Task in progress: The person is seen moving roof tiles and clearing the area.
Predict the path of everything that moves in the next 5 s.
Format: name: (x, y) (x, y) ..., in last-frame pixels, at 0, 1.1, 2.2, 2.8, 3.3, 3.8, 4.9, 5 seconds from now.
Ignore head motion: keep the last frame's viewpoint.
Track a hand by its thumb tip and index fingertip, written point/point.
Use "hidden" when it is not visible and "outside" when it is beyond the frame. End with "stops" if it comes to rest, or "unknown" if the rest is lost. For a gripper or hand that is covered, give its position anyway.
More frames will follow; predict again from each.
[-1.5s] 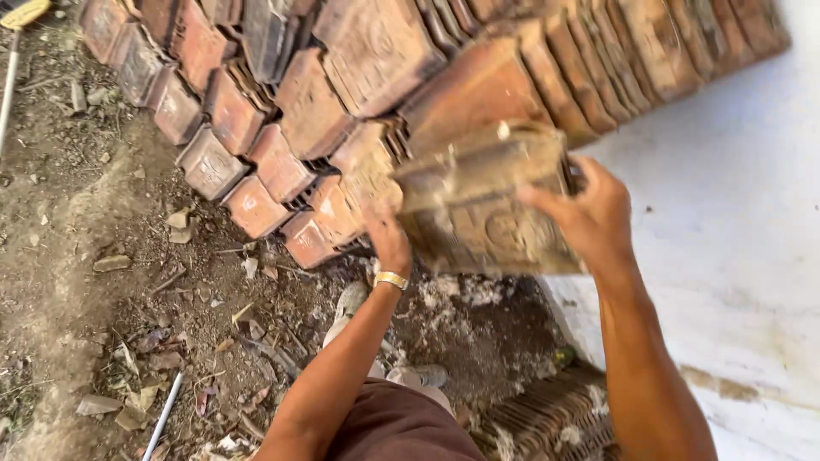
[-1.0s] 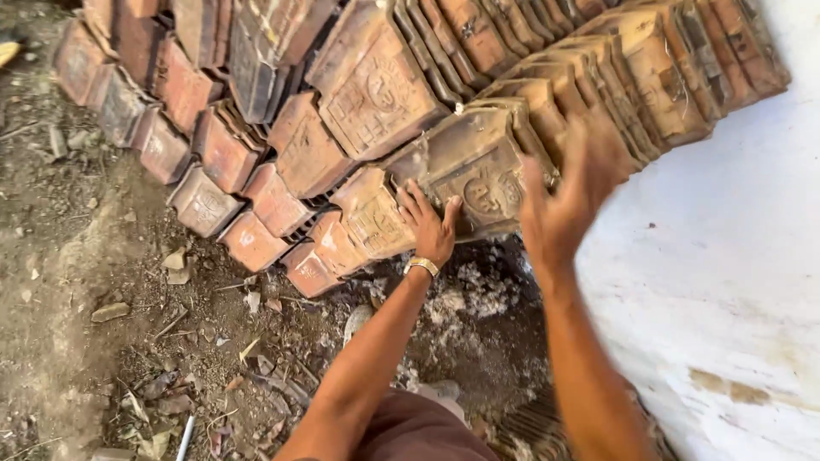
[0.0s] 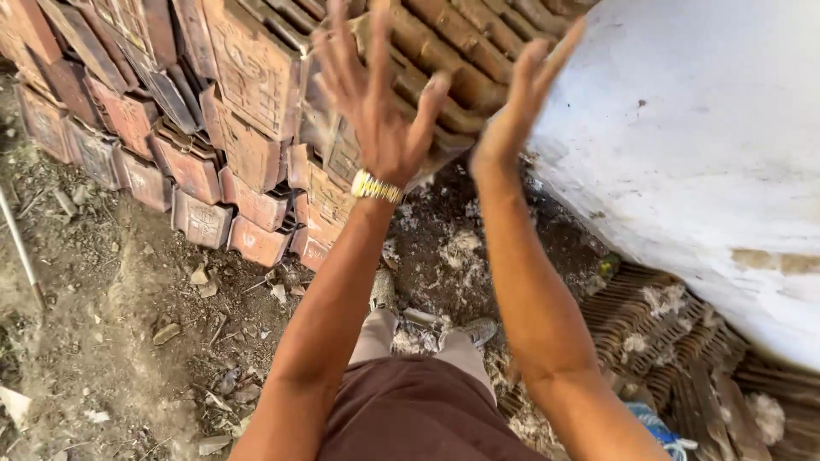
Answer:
left hand: (439, 79)/(378, 13) (484, 27)/outside (436, 189)/(430, 170) (395, 272)/(381, 261) (419, 272)/(409, 258) (453, 217)/(453, 201) (501, 172)/(493, 156) (513, 174)/(506, 158)
right hand: (539, 60)/(580, 34) outside (548, 261)/(560, 244) (631, 360)/(630, 350) (649, 324)/(653, 308) (605, 317)/(608, 314) (593, 370)/(587, 357) (601, 390)/(599, 381)

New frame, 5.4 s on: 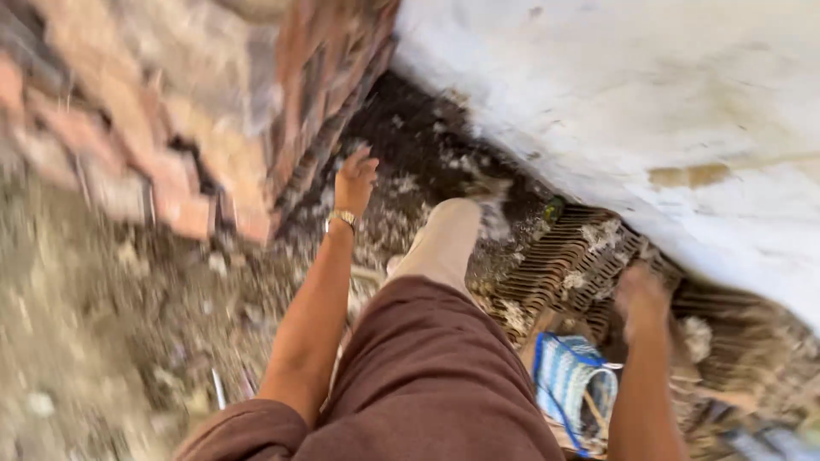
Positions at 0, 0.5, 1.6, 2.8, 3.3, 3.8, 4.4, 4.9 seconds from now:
left hand: (371, 164)/(368, 149) (390, 186)/(391, 186) (364, 203)/(402, 202) (336, 223)/(372, 225) (385, 254)/(385, 228) (359, 230)/(370, 227) (415, 278)/(418, 249) (480, 326)/(483, 331)
right hand: (634, 271)/(632, 273) (524, 155)/(523, 142) (398, 252)/(411, 212) (404, 251)/(400, 238) (423, 239)/(400, 221) (418, 250)/(412, 232) (468, 299)/(461, 276) (536, 396)/(533, 370)

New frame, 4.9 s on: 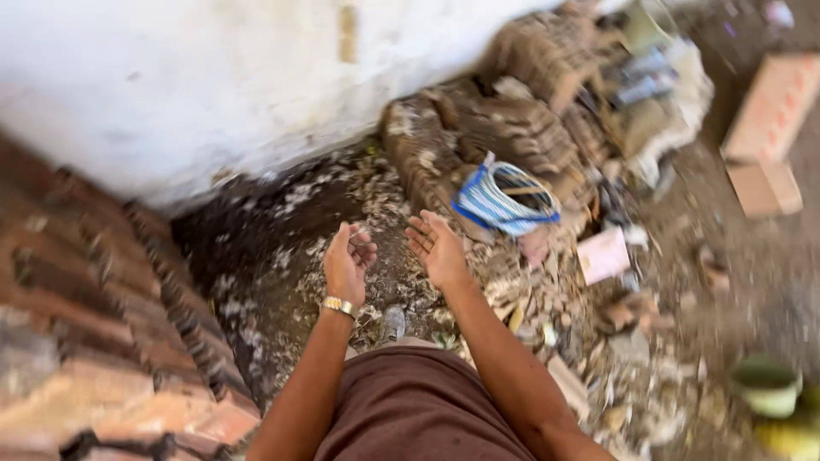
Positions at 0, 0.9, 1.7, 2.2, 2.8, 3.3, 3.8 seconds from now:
left hand: (345, 228)/(357, 229) (401, 201)/(421, 207) (495, 439)/(587, 401) (445, 258)/(447, 261) (361, 245)/(367, 235) (371, 220)/(367, 210) (401, 207)/(396, 202)
right hand: (432, 214)/(421, 209) (441, 240)/(438, 235) (447, 241)/(444, 233) (448, 246)/(440, 240) (439, 247)/(438, 244) (468, 245)/(462, 244) (479, 200)/(479, 203)

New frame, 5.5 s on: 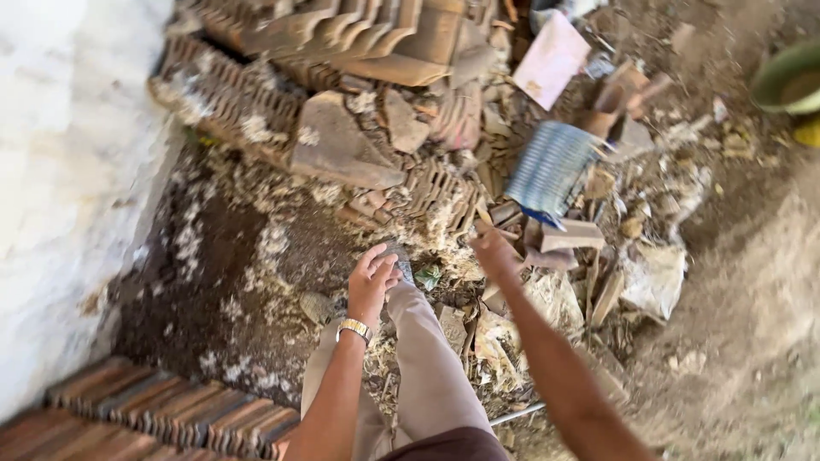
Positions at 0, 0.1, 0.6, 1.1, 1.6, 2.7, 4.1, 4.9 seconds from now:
blue and white woven basket: (553, 170) (568, 179) stops
broken grey-brown roof tile piece: (340, 143) (340, 143) (340, 143) (340, 143) (340, 143) (316, 168) (447, 301) (447, 301)
left hand: (391, 261)/(385, 247) (380, 270)/(370, 251) (303, 332)/(298, 318) outside/(173, 449) (207, 440)/(208, 419) (290, 224)/(287, 213) (354, 223)/(354, 210) (354, 223)/(353, 209)
right hand: (488, 245)/(470, 228) (439, 260)/(436, 245) (371, 277)/(375, 261) (210, 445)/(208, 419) (248, 413)/(243, 390) (337, 185)/(324, 151) (527, 208)/(547, 196) (470, 217)/(478, 206)

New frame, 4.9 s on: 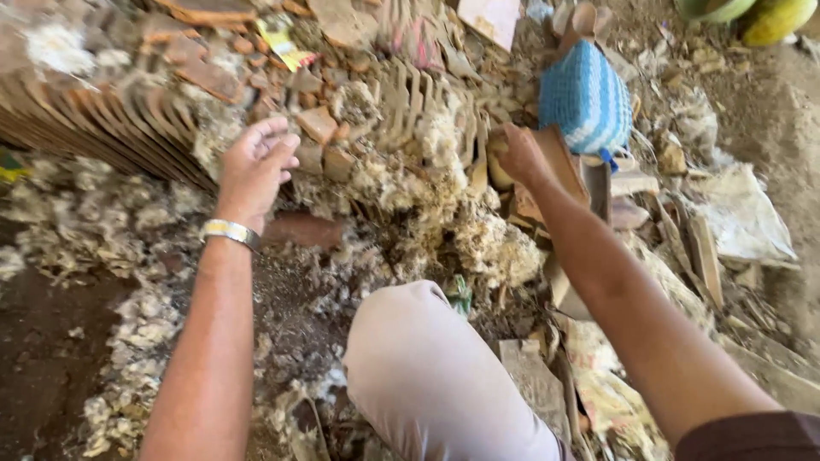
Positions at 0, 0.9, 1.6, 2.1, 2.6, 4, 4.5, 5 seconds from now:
dirty tan roof tile: (500, 160) (522, 129) (524, 126) (557, 113) (20, 240) outside outside outside
left hand: (295, 143)/(288, 129) (275, 133)/(271, 119) (265, 129)/(255, 112) (216, 107)/(208, 74) (172, 260)/(73, 219) outside outside outside
right hand: (489, 157)/(492, 138) (537, 138)/(549, 123) (516, 151)/(523, 135) (610, 81)/(631, 41) (86, 232)/outside outside outside outside

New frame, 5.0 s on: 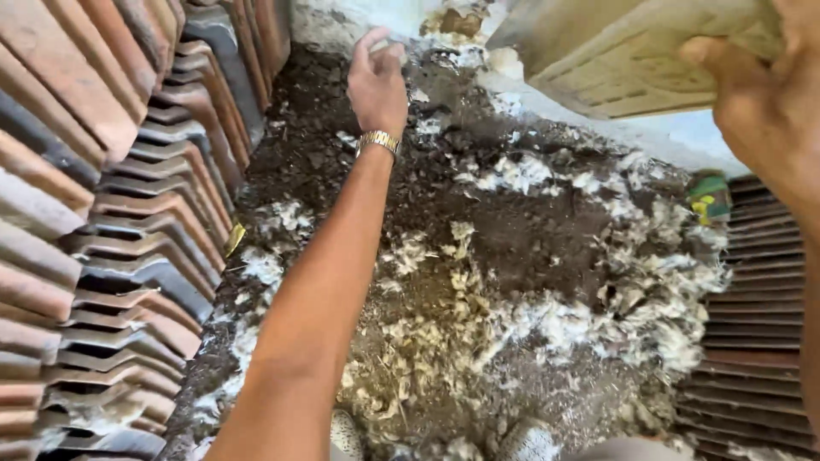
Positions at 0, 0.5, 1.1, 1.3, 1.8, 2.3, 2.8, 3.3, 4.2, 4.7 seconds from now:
dirty tan roof tile: (634, 54) (649, 62) (666, 74) (553, 71) (642, 57) (603, 58) (569, 64) (536, 47) (612, 31) (530, 54)
left hand: (394, 49)/(385, 30) (399, 52)/(390, 33) (395, 57)/(388, 43) (387, 58)/(378, 45) (415, 74)/(406, 55) (405, 79)/(397, 63) (408, 77)/(398, 59) (397, 74)/(388, 55) (386, 94)/(376, 79) (387, 88)/(378, 71)
right hand: (718, 68)/(732, 16) (723, 100)/(718, 83) (594, 88)/(602, 40) (589, 95)/(588, 50) (718, 68)/(740, 32) (679, 44)/(693, 2) (638, 33)/(652, 9) (574, 51)/(580, 3) (649, 23)/(652, 13) (602, 32)/(601, 12)

